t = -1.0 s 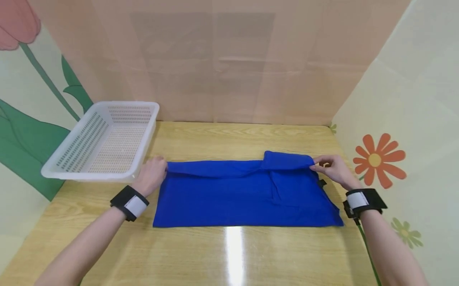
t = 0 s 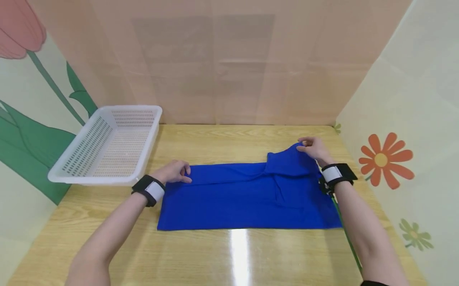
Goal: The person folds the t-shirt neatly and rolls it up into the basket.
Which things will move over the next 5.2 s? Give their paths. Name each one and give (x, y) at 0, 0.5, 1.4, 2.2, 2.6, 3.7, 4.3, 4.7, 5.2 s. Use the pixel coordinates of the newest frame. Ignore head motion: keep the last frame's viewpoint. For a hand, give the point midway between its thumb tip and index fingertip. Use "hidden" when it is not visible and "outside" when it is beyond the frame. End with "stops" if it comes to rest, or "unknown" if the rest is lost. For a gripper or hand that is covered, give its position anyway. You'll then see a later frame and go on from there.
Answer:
left hand: (201, 178) (201, 177) (203, 178) (216, 192) (217, 190) (225, 192) (232, 202) (233, 204) (238, 199)
right hand: (308, 145) (319, 190) (312, 166) (300, 169) (299, 170) (292, 168) (284, 160) (281, 156) (279, 154)

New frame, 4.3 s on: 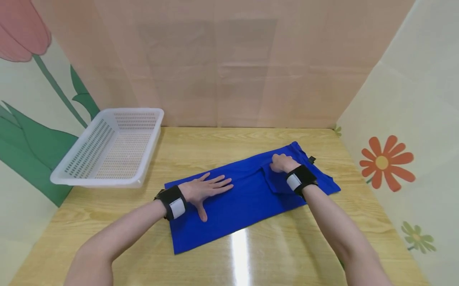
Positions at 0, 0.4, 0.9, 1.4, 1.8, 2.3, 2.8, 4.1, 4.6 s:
left hand: (233, 204) (234, 206) (239, 201) (238, 197) (238, 199) (240, 202) (239, 201) (240, 207) (244, 210)
right hand: (285, 162) (282, 158) (280, 156) (280, 155) (280, 155) (272, 153) (270, 153) (266, 152) (257, 150)

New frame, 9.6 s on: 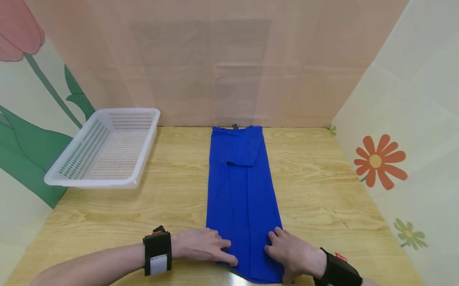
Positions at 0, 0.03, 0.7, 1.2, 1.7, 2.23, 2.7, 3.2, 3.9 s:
left hand: (240, 261) (240, 261) (228, 263) (238, 249) (231, 261) (230, 253) (227, 251) (225, 247) (228, 245)

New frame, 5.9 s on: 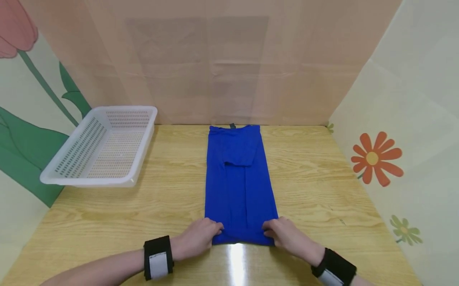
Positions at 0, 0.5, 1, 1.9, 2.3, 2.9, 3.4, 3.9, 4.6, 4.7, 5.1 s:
blue t-shirt: (239, 184) (239, 183) (239, 183) (238, 183) (238, 181) (238, 177) stops
left hand: (231, 234) (232, 228) (229, 227) (233, 236) (233, 232) (234, 227) (232, 221) (231, 216) (235, 219) (236, 221) (234, 215)
right hand: (275, 234) (276, 229) (279, 226) (274, 234) (275, 224) (273, 217) (274, 215) (273, 224) (277, 215) (277, 215) (278, 211)

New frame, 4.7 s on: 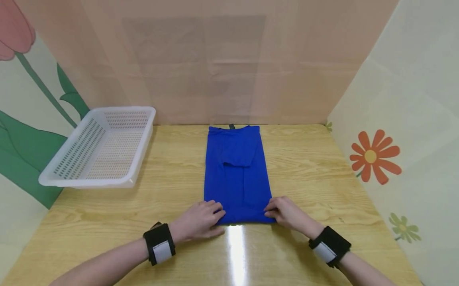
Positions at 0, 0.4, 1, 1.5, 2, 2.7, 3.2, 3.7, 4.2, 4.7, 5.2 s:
left hand: (236, 220) (233, 214) (233, 207) (227, 211) (232, 209) (237, 215) (235, 213) (235, 208) (234, 205) (238, 206) (238, 206)
right hand: (277, 214) (277, 210) (271, 208) (268, 214) (270, 209) (272, 205) (273, 207) (270, 207) (269, 213) (268, 210) (267, 207)

